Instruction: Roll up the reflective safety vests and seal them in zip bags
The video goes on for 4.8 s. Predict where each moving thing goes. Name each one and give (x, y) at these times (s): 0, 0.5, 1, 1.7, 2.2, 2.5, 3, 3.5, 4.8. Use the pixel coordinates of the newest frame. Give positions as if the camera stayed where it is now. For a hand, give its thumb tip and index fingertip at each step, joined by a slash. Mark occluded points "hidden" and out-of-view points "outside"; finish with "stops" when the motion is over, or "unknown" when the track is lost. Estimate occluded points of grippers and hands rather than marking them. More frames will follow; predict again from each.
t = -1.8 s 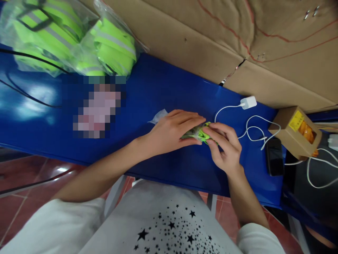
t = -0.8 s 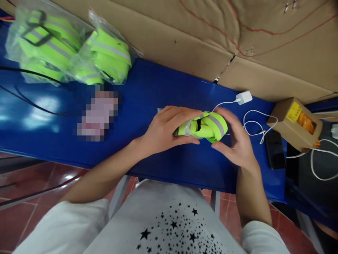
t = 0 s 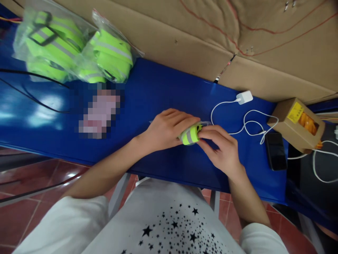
rolled neon green reflective vest: (189, 133) (177, 131) (168, 128) (176, 128) (185, 136) (192, 139) (186, 137) (179, 146) (184, 140)
clear plastic zip bag: (184, 131) (176, 131) (167, 129) (176, 128) (188, 135) (196, 138) (189, 135) (182, 143) (186, 135)
left hand: (195, 135)/(198, 120) (200, 146)/(202, 126) (189, 153)/(210, 131) (184, 142)/(190, 122) (196, 142)/(197, 126) (205, 151)/(203, 128) (198, 140)/(198, 130) (199, 142)/(198, 135) (191, 112)/(196, 118)
right hand: (199, 142)/(196, 132) (197, 139)/(191, 143) (179, 161)/(180, 143) (197, 143)/(187, 136) (192, 145)/(193, 143) (219, 146)/(220, 141) (207, 144)/(209, 129) (197, 151)/(196, 143) (214, 128)/(214, 129)

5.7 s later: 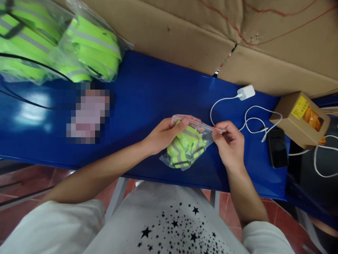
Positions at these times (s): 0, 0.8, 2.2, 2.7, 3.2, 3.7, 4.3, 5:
rolled neon green reflective vest: (185, 147) (185, 151) (178, 156) (178, 157) (177, 159) (175, 161) (176, 160) (178, 156)
clear plastic zip bag: (186, 142) (187, 146) (180, 154) (179, 154) (178, 156) (176, 158) (178, 157) (180, 153)
left hand: (194, 121)/(200, 123) (200, 143)/(203, 126) (199, 142)/(199, 141) (199, 141)/(198, 141) (199, 145)/(198, 143) (199, 147)/(196, 147) (199, 146)/(198, 147) (192, 126)/(191, 135)
right hand: (213, 131)/(213, 133) (208, 134)/(209, 136) (202, 141)/(202, 137) (200, 142)/(202, 143) (196, 145)/(200, 146) (194, 145)/(197, 143) (207, 132)/(208, 129) (199, 144)/(200, 139)

